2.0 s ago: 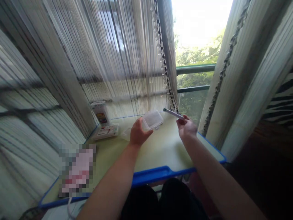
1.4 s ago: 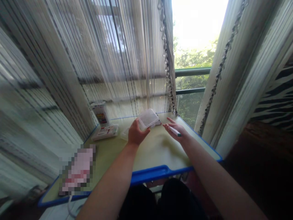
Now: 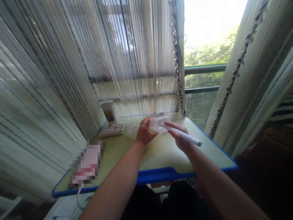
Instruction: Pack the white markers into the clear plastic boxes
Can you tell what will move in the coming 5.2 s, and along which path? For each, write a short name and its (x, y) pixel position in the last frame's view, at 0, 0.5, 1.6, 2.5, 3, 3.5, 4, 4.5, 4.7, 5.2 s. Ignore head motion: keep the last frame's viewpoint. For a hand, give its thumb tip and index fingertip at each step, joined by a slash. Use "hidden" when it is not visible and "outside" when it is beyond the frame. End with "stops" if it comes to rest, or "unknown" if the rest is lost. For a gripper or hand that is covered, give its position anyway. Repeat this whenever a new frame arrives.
clear plastic marker box: (159, 125) (160, 124) (160, 123) (146, 119) (146, 119) (145, 119) (152, 122) stops
white marker with dark green end: (182, 134) (164, 132) (160, 128) (142, 123) (142, 123) (141, 123) (148, 127) stops
white marker with red end: hidden hidden hidden hidden (159, 127) (162, 128) (174, 123) (168, 125) (170, 125) (163, 134)
left hand: (157, 130)/(154, 119) (156, 130)/(154, 120) (159, 130)/(154, 119) (147, 124)/(142, 115) (146, 125)/(142, 117) (146, 125)/(141, 117) (148, 128)/(146, 118) stops
right hand: (169, 130)/(164, 125) (160, 137)/(159, 127) (160, 133)/(159, 125) (162, 131)/(163, 123) (163, 129)/(162, 124) (170, 128)/(169, 130) (168, 122)/(166, 121) (165, 124)/(163, 122) (167, 122)/(165, 120) (158, 135)/(157, 130)

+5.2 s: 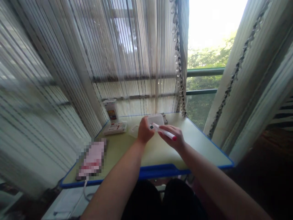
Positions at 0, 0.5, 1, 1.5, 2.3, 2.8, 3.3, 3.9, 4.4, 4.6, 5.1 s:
clear plastic marker box: (156, 121) (157, 122) (158, 123) (152, 121) (150, 120) (150, 120) (153, 121) stops
white marker with red end: (165, 132) (160, 128) (157, 127) (151, 124) (149, 123) (149, 124) (152, 125) (154, 126) (153, 125) stops
white marker with light blue end: hidden hidden hidden hidden (167, 116) (165, 117) (156, 124) (158, 126) (156, 124) stops
left hand: (151, 125)/(150, 117) (154, 126)/(152, 118) (155, 126)/(152, 117) (149, 124)/(146, 116) (147, 123)/(144, 115) (147, 123)/(143, 115) (151, 123)/(146, 116) (154, 125)/(148, 116) (152, 124)/(147, 116) stops
right hand: (160, 132)/(159, 128) (159, 130)/(156, 126) (157, 131)/(156, 127) (165, 127)/(165, 120) (170, 117)/(170, 115) (170, 117)/(172, 114) (157, 127)/(157, 124) (158, 129)/(156, 125) (160, 127)/(157, 122) (165, 121)/(162, 115) (163, 127)/(161, 119)

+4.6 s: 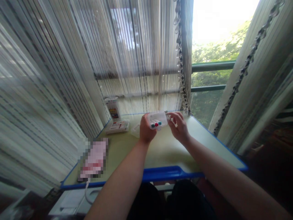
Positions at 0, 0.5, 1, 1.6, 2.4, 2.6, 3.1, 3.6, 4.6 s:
white marker with black end: hidden hidden hidden (185, 107) (169, 119) (166, 120) (164, 121) (164, 121) (161, 119)
right hand: (169, 120)/(166, 114) (167, 125)/(165, 118) (165, 127)/(163, 125) (173, 108)/(168, 112) (160, 119)/(162, 117) (159, 121)/(160, 119) (160, 123)/(161, 120) (163, 125)/(159, 121) (164, 118)/(161, 117)

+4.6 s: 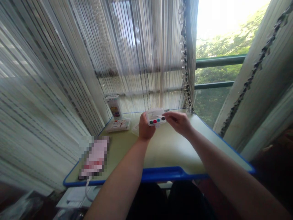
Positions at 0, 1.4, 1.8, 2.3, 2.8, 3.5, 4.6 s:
white marker with black end: (163, 119) (162, 120) (164, 122) hidden hidden (166, 124) (161, 121)
white marker with yellow end: hidden (190, 104) (186, 113) (168, 124) (162, 122) (157, 122) (151, 121)
right hand: (166, 117)/(162, 116) (181, 105)/(177, 108) (168, 114)/(169, 115) (158, 124)/(161, 123) (158, 124)/(156, 120) (157, 126)/(154, 120) unknown

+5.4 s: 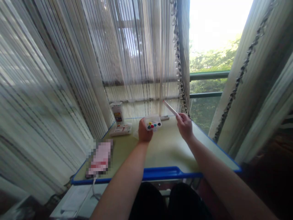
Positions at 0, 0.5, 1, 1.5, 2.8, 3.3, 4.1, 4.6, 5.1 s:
white marker with orange end: (173, 111) (168, 121) (161, 125) (160, 124) (158, 124) (159, 123) hidden hidden hidden
white marker with purple end: hidden hidden hidden hidden hidden (178, 108) (159, 120) (155, 126) (153, 124)
right hand: (176, 117)/(175, 117) (174, 122)/(175, 123) (166, 128)/(163, 125) (164, 129)/(162, 124) (163, 124)/(162, 124) (173, 107)/(171, 110) (154, 121)/(156, 121) (151, 128)/(152, 124) (151, 127)/(150, 123)

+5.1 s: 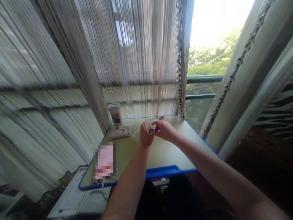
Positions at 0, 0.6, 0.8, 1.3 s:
right hand: (153, 131)/(152, 127) (154, 130)/(150, 127) (161, 116)/(157, 114) (158, 122)/(156, 121)

